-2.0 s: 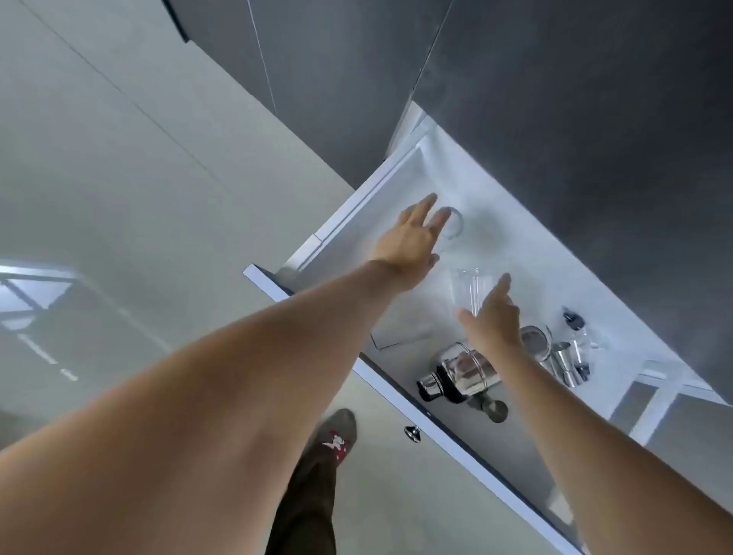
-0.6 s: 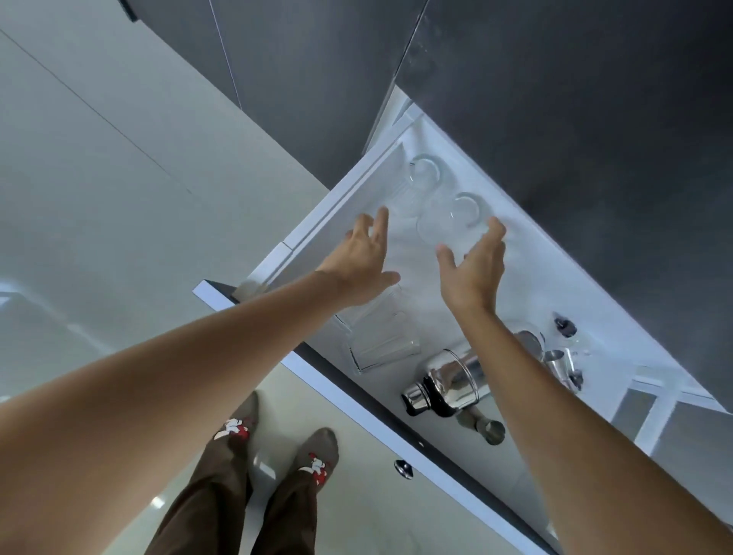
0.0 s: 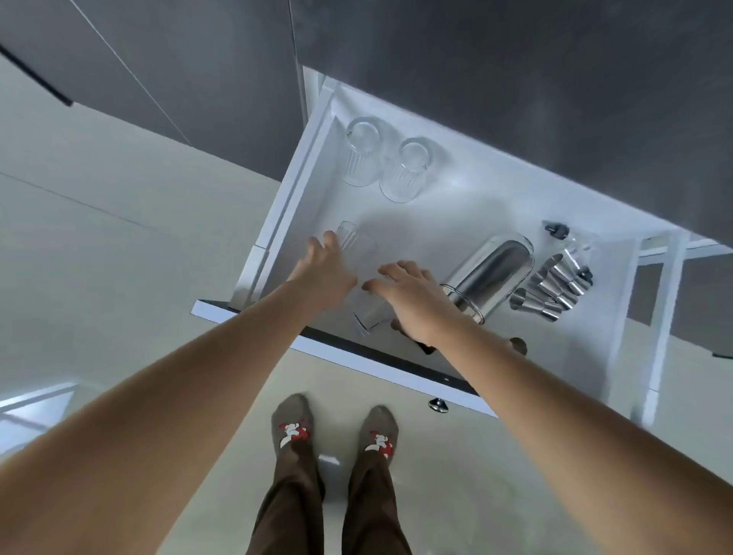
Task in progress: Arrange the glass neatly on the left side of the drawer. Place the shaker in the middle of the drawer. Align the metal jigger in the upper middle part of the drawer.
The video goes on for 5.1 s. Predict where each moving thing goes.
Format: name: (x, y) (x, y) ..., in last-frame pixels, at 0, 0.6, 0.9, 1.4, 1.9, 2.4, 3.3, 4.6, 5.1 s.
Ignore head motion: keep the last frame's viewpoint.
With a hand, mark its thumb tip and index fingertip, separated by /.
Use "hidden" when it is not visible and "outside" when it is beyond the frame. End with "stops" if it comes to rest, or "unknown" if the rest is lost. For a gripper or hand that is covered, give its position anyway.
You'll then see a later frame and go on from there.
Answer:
clear ribbed glass with sticker: (349, 246) (341, 201) (353, 193) stops
clear ribbed glass: (373, 311) (401, 236) (395, 212) (397, 207) stops
steel cocktail shaker: (481, 284) (481, 284) (481, 284) (481, 284) (465, 300) (379, 307) (364, 256) stops
steel jigger: (515, 347) (515, 347) (515, 347) (515, 347) (515, 347) (515, 347) (511, 349) (459, 192) (459, 192)
steel jigger: (535, 306) (535, 306) (535, 306) (535, 306) (535, 306) (535, 306) (538, 310) (514, 217) (514, 217)
steel jigger: (550, 291) (550, 291) (550, 291) (550, 291) (550, 291) (550, 291) (550, 291) hidden (542, 307)
left hand: (350, 276)/(331, 245) (351, 221)/(342, 184) (358, 204)/(347, 169) (357, 209)/(351, 145) (464, 310)/(454, 283) (401, 280)/(398, 289) (509, 370)/(531, 342) (502, 245)/(521, 217) (526, 298)/(536, 293)
right hand: (399, 309)/(364, 280) (388, 260)/(414, 227) (376, 235)/(407, 205) (393, 227)/(421, 198) (513, 250)/(513, 253) (436, 293)/(452, 295) (550, 326)/(547, 304) (572, 250)/(566, 231) (575, 296)/(580, 301)

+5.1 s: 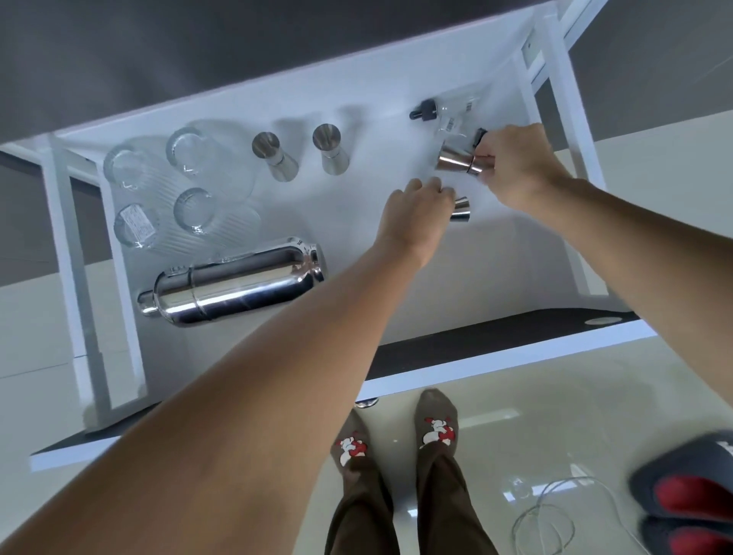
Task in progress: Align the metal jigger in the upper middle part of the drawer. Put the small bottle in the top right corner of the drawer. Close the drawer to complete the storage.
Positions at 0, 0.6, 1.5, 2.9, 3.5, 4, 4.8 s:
steel jigger: (451, 209) (292, 198) (280, 197) (280, 197) (280, 197) (280, 197) hidden
steel jigger: (465, 161) (385, 183) hidden (341, 204) (341, 204) (341, 204) hidden
small dropper bottle with black cap: (442, 108) (442, 108) (442, 108) (395, 143) (389, 146) (389, 146) hidden
small dropper bottle with black cap: (467, 133) (467, 133) (460, 135) (438, 141) (439, 137) (439, 137) hidden
white drawer with dark front: (332, 229) (332, 229) (332, 229) (332, 229) (332, 229) (332, 229) (333, 161)
left hand: (427, 212)/(438, 197) (305, 203)/(288, 185) (386, 132)/(390, 108) (401, 142)/(392, 137) (376, 169)/(364, 129) (288, 410)/(239, 357) (243, 216)/(160, 178)
right hand: (487, 171)/(489, 174) (383, 189)/(388, 167) (460, 152)/(471, 115) (441, 155)/(440, 138) (452, 173)/(475, 136) (431, 385)/(436, 329) (386, 184)/(416, 112)

